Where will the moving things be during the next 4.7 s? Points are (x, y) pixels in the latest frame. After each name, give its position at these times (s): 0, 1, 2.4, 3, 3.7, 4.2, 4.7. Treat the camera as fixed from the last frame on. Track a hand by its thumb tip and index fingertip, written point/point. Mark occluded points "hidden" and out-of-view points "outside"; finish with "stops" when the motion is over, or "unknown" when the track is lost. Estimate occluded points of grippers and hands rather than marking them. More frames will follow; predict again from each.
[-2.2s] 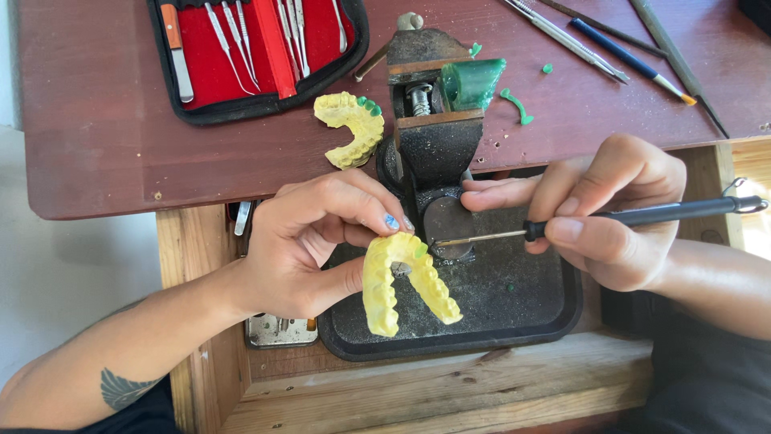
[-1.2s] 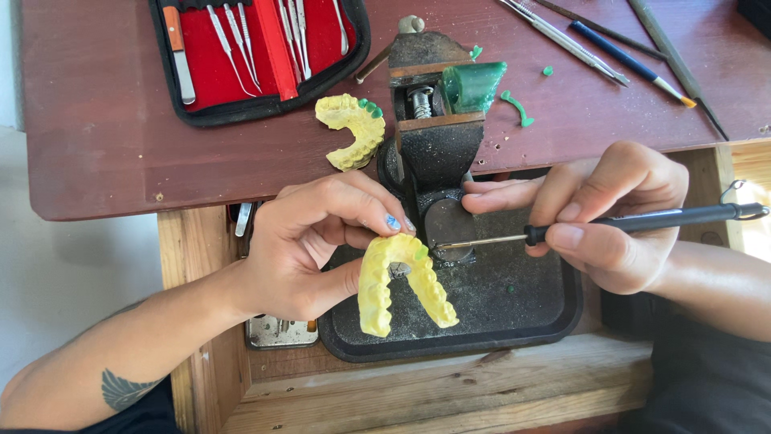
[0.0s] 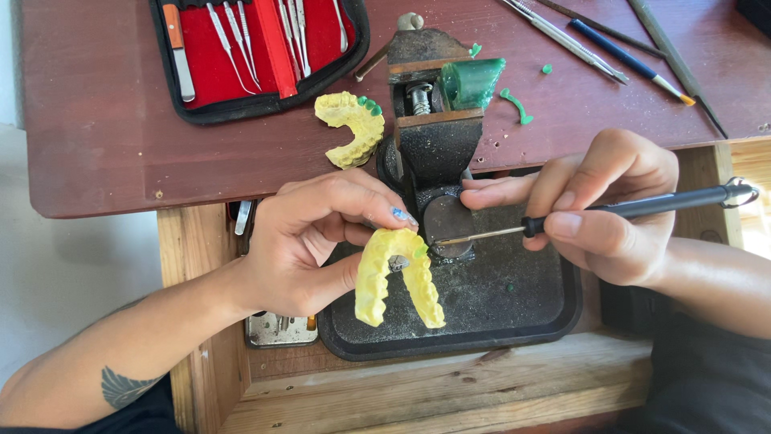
yellow dental arch model: (396, 268) (400, 268) (409, 273) (417, 278) stops
left hand: (385, 261)/(398, 222) (385, 265)/(396, 222) (389, 267)/(396, 230) (396, 265)/(414, 220) stops

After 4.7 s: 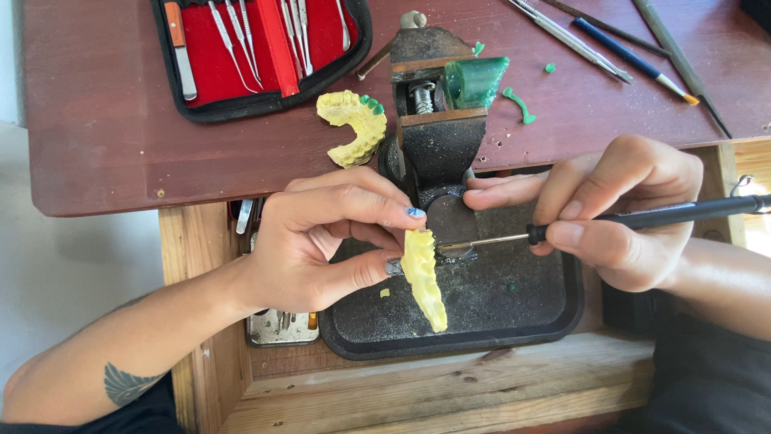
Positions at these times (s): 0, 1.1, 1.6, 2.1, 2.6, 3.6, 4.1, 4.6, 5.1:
right hand: (564, 228)/(583, 217) (565, 229)/(587, 216) (563, 227)/(585, 216) (563, 225)/(585, 214) (561, 228)/(584, 215) (563, 224)/(585, 212) (562, 220)/(585, 211) (565, 218)/(586, 209) (560, 212)/(583, 203)

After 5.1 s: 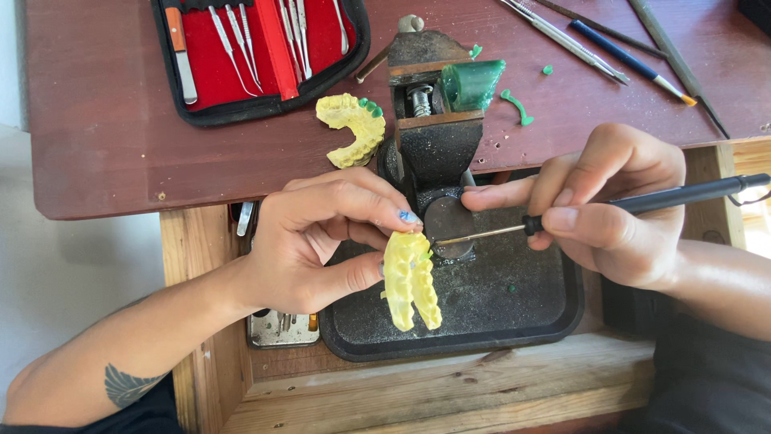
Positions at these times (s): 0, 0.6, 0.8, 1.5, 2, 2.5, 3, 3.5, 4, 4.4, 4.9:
yellow dental arch model: (410, 275) (407, 274) (407, 274) (406, 274) (403, 273) (391, 269) (372, 239) (374, 229) (374, 231) (374, 220) (358, 188)
black electric wax pen with metal tip: (604, 210) (601, 204) (600, 203) (600, 204) (601, 203) (597, 203) (646, 181) (665, 170) (667, 157) (680, 124) (669, 96)
left hand: (390, 268)/(404, 224) (390, 266)/(404, 226) (390, 265)/(403, 226) (392, 265)/(405, 226) (390, 267)/(406, 226) (389, 255)/(404, 226) (389, 246)/(407, 204) (363, 223)/(377, 155) (367, 227)/(381, 154) (363, 209)/(365, 171) (282, 194)/(334, 176)
right hand: (556, 213)/(579, 204) (554, 203)/(576, 199) (550, 205)/(571, 204) (550, 205)/(571, 204) (551, 204)/(576, 203) (550, 207)/(571, 203) (599, 184)/(613, 179) (622, 166)/(638, 164) (626, 156)/(642, 146) (638, 104)/(662, 107) (636, 73)/(662, 81)

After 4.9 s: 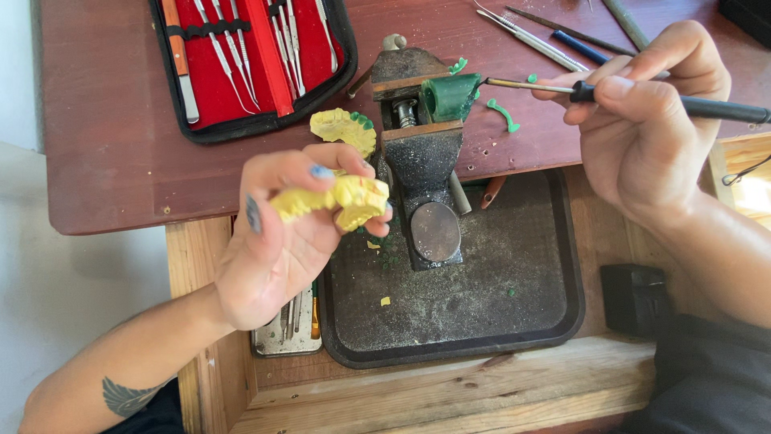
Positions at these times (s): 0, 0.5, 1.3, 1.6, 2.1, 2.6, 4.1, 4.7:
yellow dental arch model: (343, 198) (409, 243) (409, 243) (412, 243) (414, 255) (411, 249) (401, 252) (403, 257)
black electric wax pen with metal tip: (642, 101) (638, 103) (632, 104) (636, 103) (634, 101) (634, 101) (575, 225) (573, 234)
left hand: (272, 205)/(320, 187) (385, 293)/(404, 298) (418, 297)/(420, 269) (414, 304)/(423, 268) (419, 299)/(408, 243) (417, 292)/(408, 253) (392, 268)/(391, 236) (390, 263)/(394, 277)
right hand: (610, 81)/(635, 87) (603, 86)/(628, 91) (594, 92)/(626, 92) (597, 89)/(629, 89) (596, 87)/(628, 87) (597, 85)/(626, 87) (538, 231)/(555, 220) (537, 247)/(555, 230)

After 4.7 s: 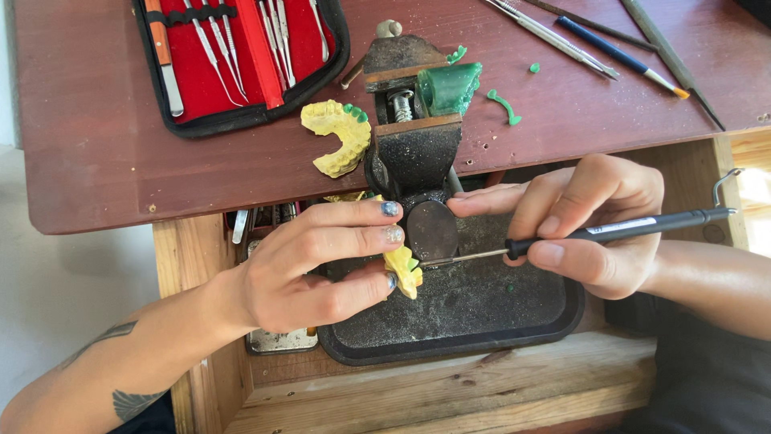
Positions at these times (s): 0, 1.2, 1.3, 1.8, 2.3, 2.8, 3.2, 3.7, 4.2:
black electric wax pen with metal tip: (581, 236) (578, 232) (577, 232) (586, 208) (638, 108) (633, 104) stops
left hand: (387, 266)/(390, 280) (386, 264)/(394, 280) (386, 263)/(392, 283) (384, 267)/(393, 285) (388, 276)/(393, 277) (396, 275)/(403, 272) stops
right hand: (541, 249)/(561, 232) (538, 244)/(559, 230) (537, 243)/(558, 229) (553, 213)/(569, 202) (614, 95)/(632, 93) (606, 89)/(626, 89) stops

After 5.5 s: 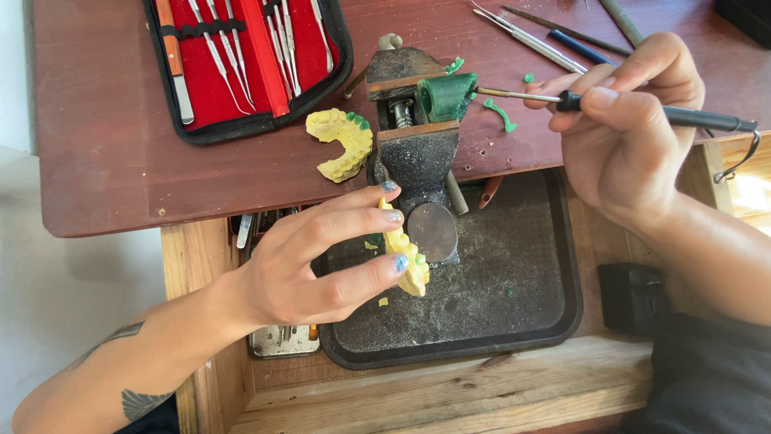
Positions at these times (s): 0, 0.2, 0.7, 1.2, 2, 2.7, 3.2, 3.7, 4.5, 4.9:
black electric wax pen with metal tip: (620, 108) (610, 164) (570, 242) (563, 243) (564, 241) (565, 241) (567, 232) stops
right hand: (596, 97)/(617, 96) (573, 162)/(592, 153) (536, 252)/(554, 235) (532, 255)/(547, 236) (531, 251)/(550, 235) (534, 251)/(550, 236) (531, 236)/(549, 225) stops

